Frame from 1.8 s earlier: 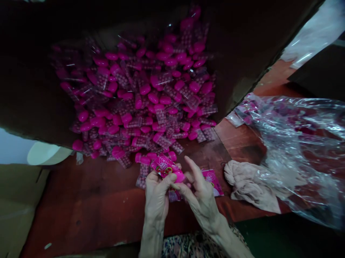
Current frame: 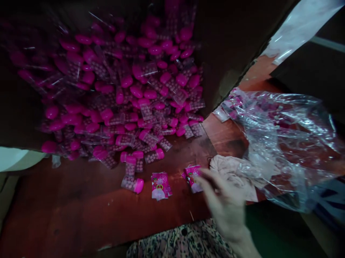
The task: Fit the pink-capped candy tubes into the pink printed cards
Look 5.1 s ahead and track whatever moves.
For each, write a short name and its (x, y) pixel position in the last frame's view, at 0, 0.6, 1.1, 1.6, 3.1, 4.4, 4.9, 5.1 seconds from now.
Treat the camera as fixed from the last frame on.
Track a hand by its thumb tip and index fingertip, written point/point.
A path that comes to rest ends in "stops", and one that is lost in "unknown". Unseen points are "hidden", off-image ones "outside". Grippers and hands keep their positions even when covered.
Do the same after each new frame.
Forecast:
pink printed card: (160, 186) (160, 186) (160, 186) (154, 186) (123, 211) (107, 197) (107, 191) (107, 191)
pink-capped candy tube: (133, 184) (133, 184) (133, 184) (133, 184) (133, 184) (133, 196) (129, 194) (130, 193)
left hand: (99, 231)/(107, 215) (243, 197)/(243, 179) (207, 192)/(204, 191) (145, 192)/(146, 190) (124, 205)/(123, 202) (106, 193)/(103, 192) (105, 187)/(102, 187) (104, 186)/(102, 185)
right hand: (196, 180)/(195, 174) (239, 189)/(233, 178) (232, 175)/(234, 167) (157, 183)/(159, 193) (130, 207)/(131, 214) (133, 205)/(124, 191) (139, 211)/(122, 197) (133, 205)/(122, 194)

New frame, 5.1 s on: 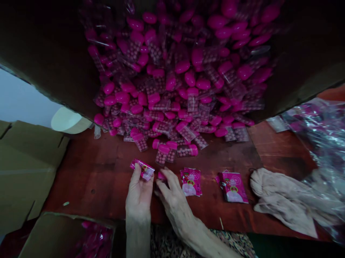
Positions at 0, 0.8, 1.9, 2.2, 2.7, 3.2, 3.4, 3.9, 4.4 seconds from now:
pink printed card: (143, 171) (149, 169) (159, 166) (162, 164) (165, 162) (162, 164) (160, 165) (166, 166) (165, 168)
pink-capped candy tube: (161, 179) (165, 183) (170, 182) (173, 179) (173, 179) (175, 179) (173, 181) (177, 179) (178, 181)
left hand: (139, 165)/(139, 164) (145, 162)/(148, 164) (164, 171)/(171, 165) (167, 170)/(175, 168) (169, 169)/(176, 168) (166, 170)/(177, 166) (165, 170)/(176, 167) (175, 175)/(185, 174) (172, 174)/(177, 180)
right hand: (162, 191)/(154, 178) (164, 190)/(165, 176) (169, 189)/(168, 177) (172, 185)/(170, 175) (169, 185)/(167, 184) (175, 183)/(174, 193) (174, 183)/(172, 193) (176, 185)/(170, 176) (174, 187)/(169, 188)

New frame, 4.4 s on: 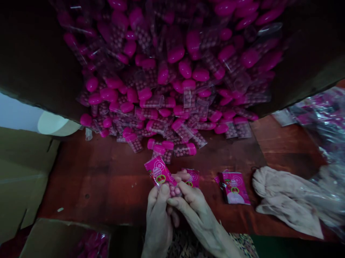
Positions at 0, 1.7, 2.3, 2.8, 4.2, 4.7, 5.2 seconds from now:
pink printed card: (236, 188) (234, 185) (217, 191) (197, 194) (162, 179) stops
left hand: (166, 180)/(172, 185) (168, 203)/(164, 192) (215, 185)/(212, 181) (200, 185)/(196, 188) (156, 173)/(154, 174) stops
right hand: (168, 195)/(163, 196) (236, 185)/(231, 177) (219, 197)/(224, 186) (205, 198)/(201, 208) (172, 162)/(171, 153) (176, 162)/(176, 157) (175, 163)/(177, 150)

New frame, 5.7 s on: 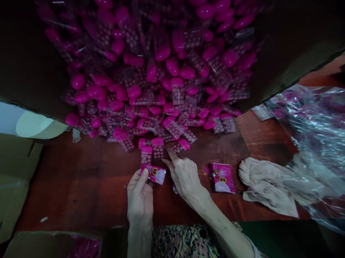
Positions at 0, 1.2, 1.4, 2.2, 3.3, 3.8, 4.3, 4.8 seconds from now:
right hand: (166, 161)/(168, 150) (168, 162)/(168, 148) (169, 160)/(170, 149) (176, 163)/(176, 150) (175, 158)/(175, 144) (174, 157)/(175, 144) (174, 159)/(174, 144) (173, 155)/(174, 141)

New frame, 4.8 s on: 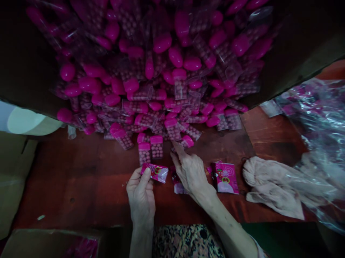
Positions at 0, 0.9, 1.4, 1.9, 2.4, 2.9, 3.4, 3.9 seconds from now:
pink printed card: (155, 172) (157, 171) (157, 171) (157, 171) (156, 172) (158, 174) (153, 172) (145, 171)
pink-capped candy tube: (185, 143) (184, 143) (184, 142) (184, 144) (183, 146) (182, 145) (178, 147) (170, 182)
left hand: (149, 169)/(147, 170) (151, 166)/(149, 167) (152, 166)/(149, 167) (151, 167)/(149, 167) (150, 167)/(147, 168) (151, 169)/(148, 169) (145, 165)/(142, 167) (136, 162)/(136, 161)
right hand: (173, 154)/(175, 139) (173, 153)/(173, 140) (173, 153)/(173, 141) (175, 158)/(171, 146) (177, 151)/(177, 147) (179, 148)/(192, 139) (177, 152)/(181, 151) (174, 185)/(174, 183)

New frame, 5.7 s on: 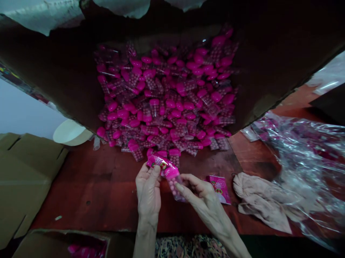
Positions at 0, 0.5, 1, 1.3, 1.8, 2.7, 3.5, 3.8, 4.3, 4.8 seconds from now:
pink printed card: (161, 164) (161, 162) (167, 162) (167, 161) (167, 163) (159, 166) (152, 173) (145, 172) stops
pink-capped candy tube: (175, 183) (175, 186) (173, 180) (174, 180) (173, 183) (167, 188) (165, 191) (161, 186) (160, 187) (159, 189)
left hand: (160, 164)/(157, 160) (165, 165)/(167, 161) (169, 165)/(175, 166) (172, 166)/(177, 166) (168, 169)/(175, 169) (160, 176)/(167, 173) (154, 177)/(163, 172) (149, 175)/(158, 171) (146, 179)/(158, 173) (149, 178)/(160, 173)
right hand: (177, 185)/(173, 180) (177, 184)/(170, 180) (176, 181)/(170, 175) (178, 181)/(174, 176) (176, 182)/(172, 177) (168, 184)/(167, 179) (168, 185)/(163, 185) (162, 187)/(162, 200) (163, 188)/(163, 201) (162, 189)/(161, 203)

